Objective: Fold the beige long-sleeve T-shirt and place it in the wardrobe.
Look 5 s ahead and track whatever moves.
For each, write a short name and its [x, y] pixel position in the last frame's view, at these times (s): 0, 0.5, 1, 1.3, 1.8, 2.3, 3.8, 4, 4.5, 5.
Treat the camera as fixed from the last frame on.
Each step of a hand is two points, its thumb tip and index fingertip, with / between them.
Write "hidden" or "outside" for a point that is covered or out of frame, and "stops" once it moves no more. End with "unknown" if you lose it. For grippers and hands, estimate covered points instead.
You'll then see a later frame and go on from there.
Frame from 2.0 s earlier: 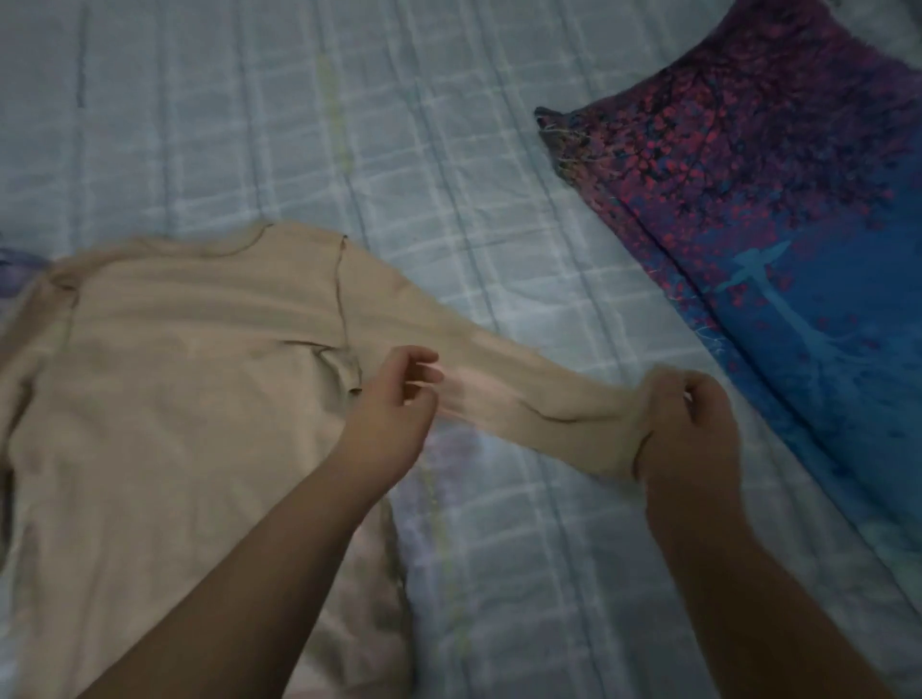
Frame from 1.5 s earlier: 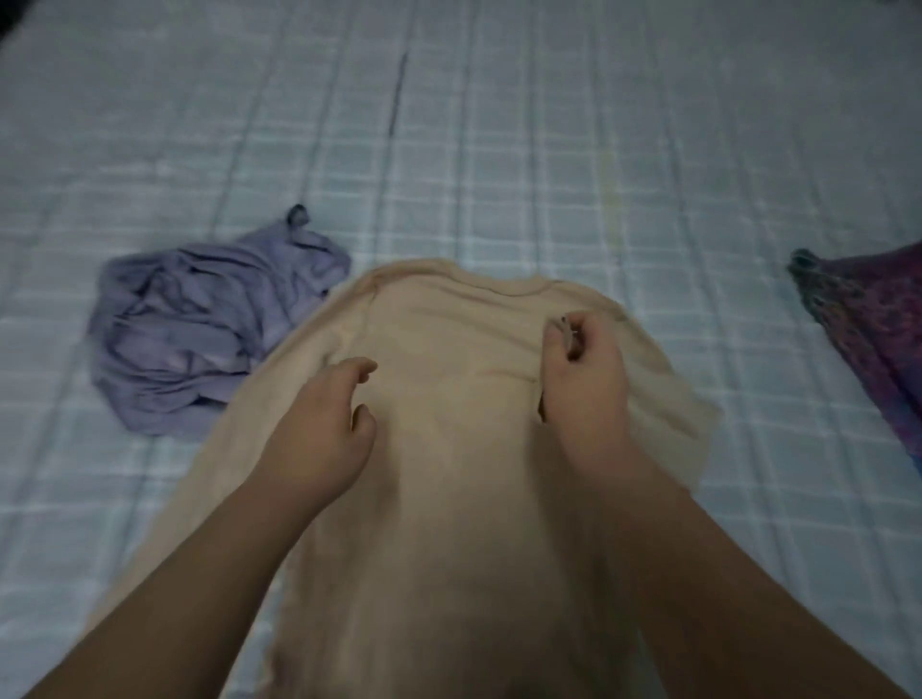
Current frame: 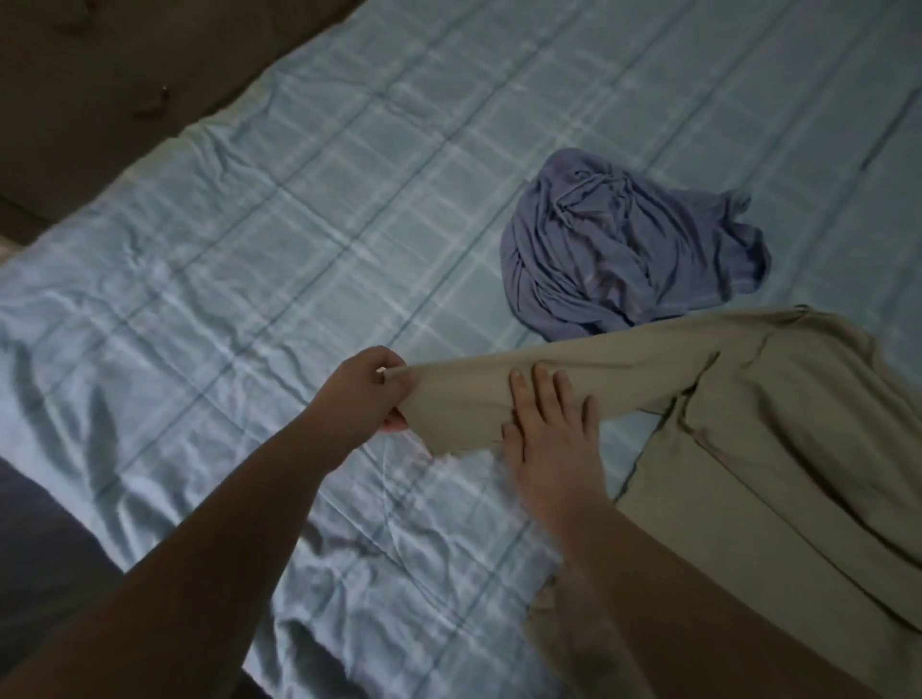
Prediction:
beige long-sleeve T-shirt: [749, 519] [830, 536] [828, 571] [752, 529] [769, 562] [758, 576] [918, 672] [835, 604] [770, 566] [781, 562]
left hand: [414, 378]/[406, 384] [529, 220]/[548, 231] outside outside outside [566, 658]/[545, 603] [876, 476]/[894, 498] [859, 390]/[877, 412] [788, 480]/[790, 435] [758, 550]/[760, 500]
right hand: [515, 420]/[521, 374] [649, 424]/[658, 378] outside outside outside outside outside outside outside outside

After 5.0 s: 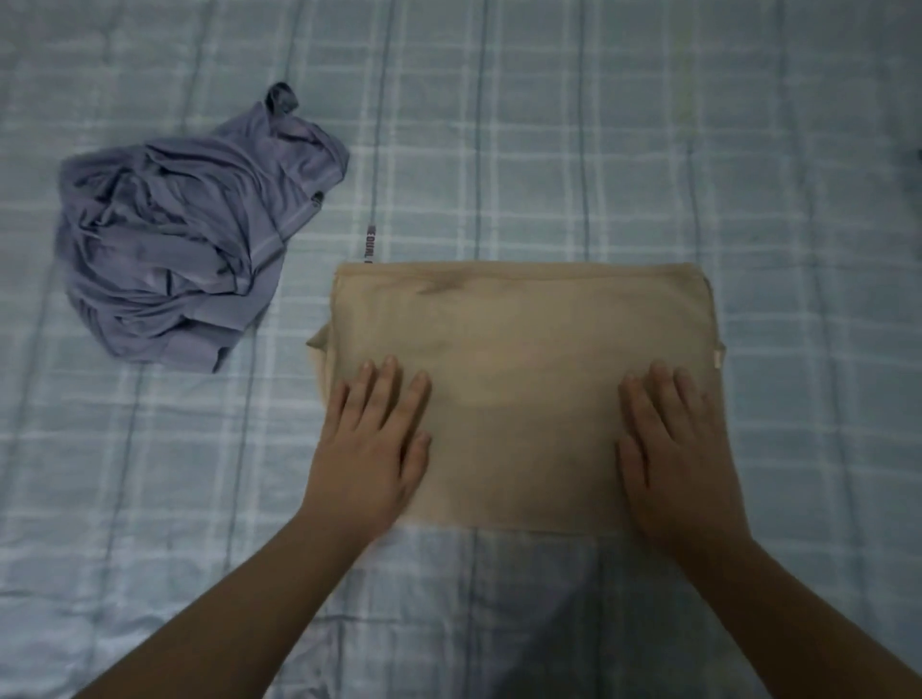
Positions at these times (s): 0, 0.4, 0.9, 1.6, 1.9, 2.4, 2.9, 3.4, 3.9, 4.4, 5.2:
beige long-sleeve T-shirt: [526, 396] [526, 396] [526, 396] [526, 396] [530, 405] [521, 410] [512, 403] [487, 423] [412, 543] [453, 403] [447, 404]
left hand: [421, 429]/[417, 378] [392, 461]/[396, 407] [452, 533]/[449, 464] [484, 404]/[488, 353] [517, 305]/[528, 269] [521, 309]/[520, 269] [522, 312]/[517, 300] [375, 322]/[386, 285] [152, 426]/[155, 408] [350, 312]/[322, 282] [322, 368]/[303, 372]
right hand: [632, 431]/[639, 379] [645, 483]/[659, 430] [598, 529]/[606, 457] [583, 507]/[559, 527] [521, 522]/[524, 540] [500, 514]/[484, 533] [512, 525]/[506, 511] [644, 561]/[649, 543] [736, 599]/[728, 601] [575, 353]/[605, 345] [560, 423]/[571, 426]

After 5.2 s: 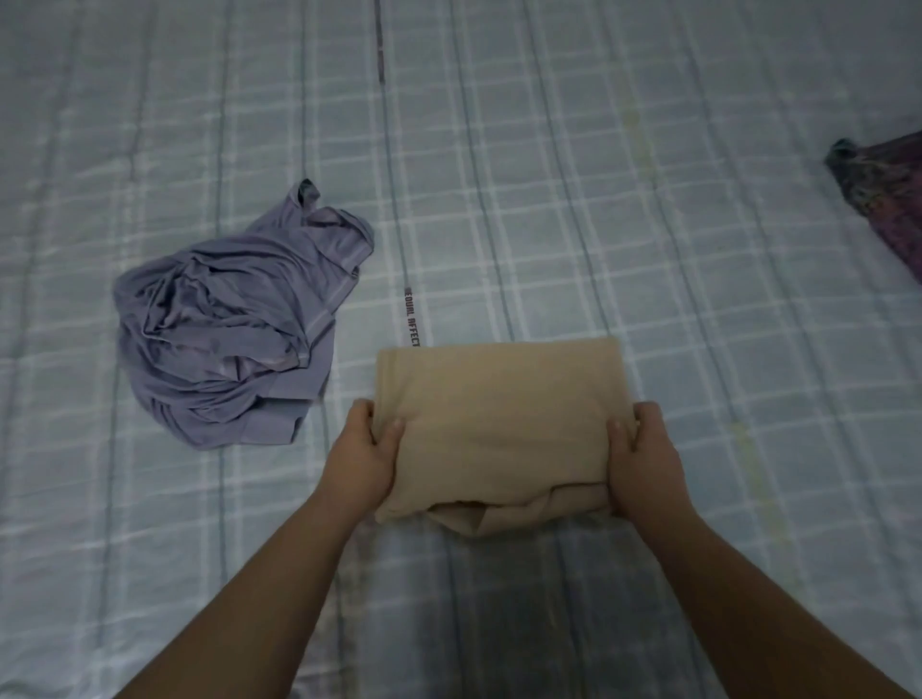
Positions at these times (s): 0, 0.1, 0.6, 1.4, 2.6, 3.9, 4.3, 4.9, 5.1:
beige long-sleeve T-shirt: [501, 429] [505, 449] [510, 442] [462, 441] [432, 439] [440, 478] outside hidden hidden
left hand: [401, 417]/[384, 423] [408, 440]/[383, 444] [536, 436]/[528, 379] [431, 470]/[419, 406] [423, 417]/[414, 373] [432, 504]/[435, 503] outside/[328, 601] unknown
right hand: [613, 424]/[620, 425] [607, 441]/[619, 438] [594, 451]/[605, 455] [477, 466]/[509, 378] [433, 497]/[442, 436] [435, 389]/[456, 379] [528, 489]/[501, 470] unknown

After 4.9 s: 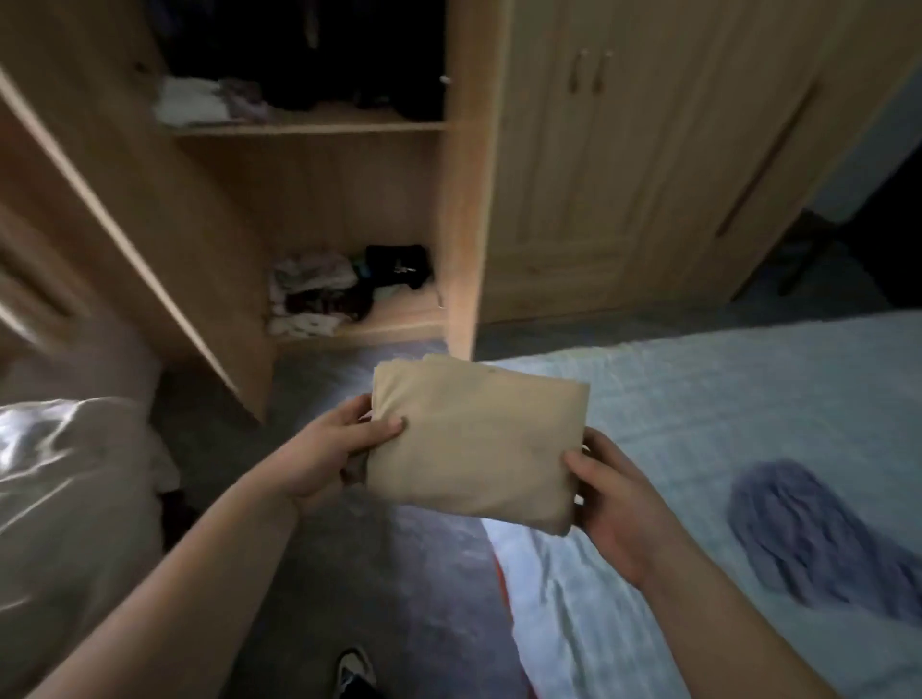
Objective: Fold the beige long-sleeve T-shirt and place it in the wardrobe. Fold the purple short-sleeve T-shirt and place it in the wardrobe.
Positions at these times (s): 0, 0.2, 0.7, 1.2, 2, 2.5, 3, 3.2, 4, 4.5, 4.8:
beige long-sleeve T-shirt: [475, 441] [218, 341] [174, 204] [234, 97] [198, 46] [202, 52] [196, 58] [190, 39] [183, 23] hidden hidden
left hand: [410, 428]/[410, 404] [181, 347]/[209, 336] [135, 228]/[155, 238] [196, 108]/[198, 128] [163, 42]/[159, 54] [194, 63]/[190, 54] [200, 73]/[194, 64] [194, 62]/[186, 47] [280, 126]/[280, 115] [409, 195]/[419, 173] [497, 241]/[517, 224]
right hand: [564, 456]/[550, 437] [366, 359]/[355, 345] [284, 225]/[277, 221] [297, 125]/[291, 123] [237, 60]/[240, 59] [226, 54]/[233, 42] [217, 74]/[223, 63] [218, 55]/[228, 50] [337, 135]/[350, 116] [474, 223]/[506, 208] [556, 299]/[601, 281]

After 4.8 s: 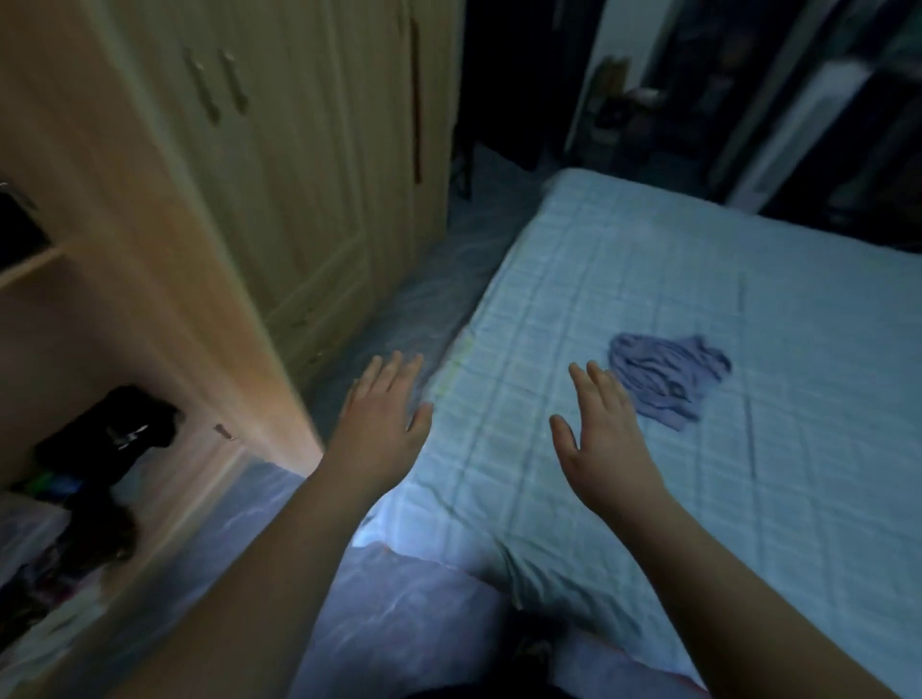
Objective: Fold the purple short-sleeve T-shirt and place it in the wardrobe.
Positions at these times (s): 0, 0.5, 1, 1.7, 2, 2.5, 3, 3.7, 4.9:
purple short-sleeve polo shirt: [666, 375] [666, 375] [672, 371] [704, 394] [721, 444] [792, 468] [907, 401] outside outside
left hand: [428, 399]/[416, 353] [653, 382]/[642, 351] [662, 418]/[660, 407] [689, 446]/[687, 445] [697, 463]/[721, 459] [832, 410]/[841, 417] outside outside outside
right hand: [556, 415]/[576, 364] [742, 427]/[756, 403] [688, 426]/[681, 412] [701, 452]/[690, 447] [735, 505]/[735, 494] outside outside outside outside

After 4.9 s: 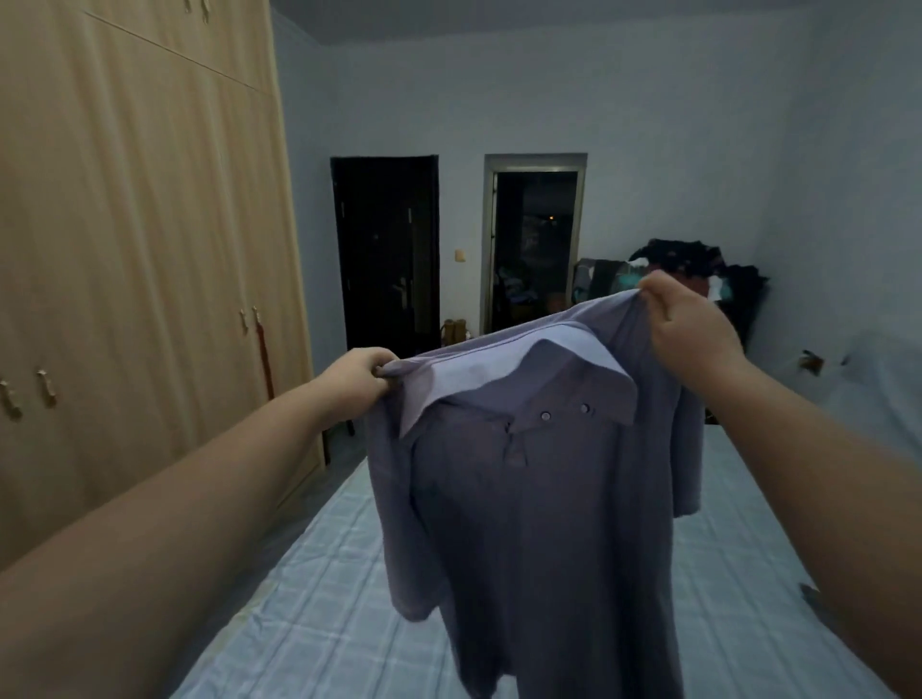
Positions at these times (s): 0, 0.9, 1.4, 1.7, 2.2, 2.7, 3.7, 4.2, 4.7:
purple short-sleeve polo shirt: [540, 504] [508, 612] [512, 658] [508, 668] [562, 649] [558, 658] [559, 662] [556, 661] [556, 674]
left hand: [393, 381]/[403, 381] [353, 343]/[348, 371] [337, 403]/[319, 408] [324, 436]/[323, 451] [432, 457]/[428, 462] [477, 539]/[472, 543] [494, 593]/[495, 574] outside outside
right hand: [642, 293]/[637, 296] [784, 372]/[775, 389] [795, 418]/[824, 457] [828, 419]/[823, 434] [737, 480]/[741, 493] [642, 559]/[644, 565] [626, 636]/[629, 618] outside outside

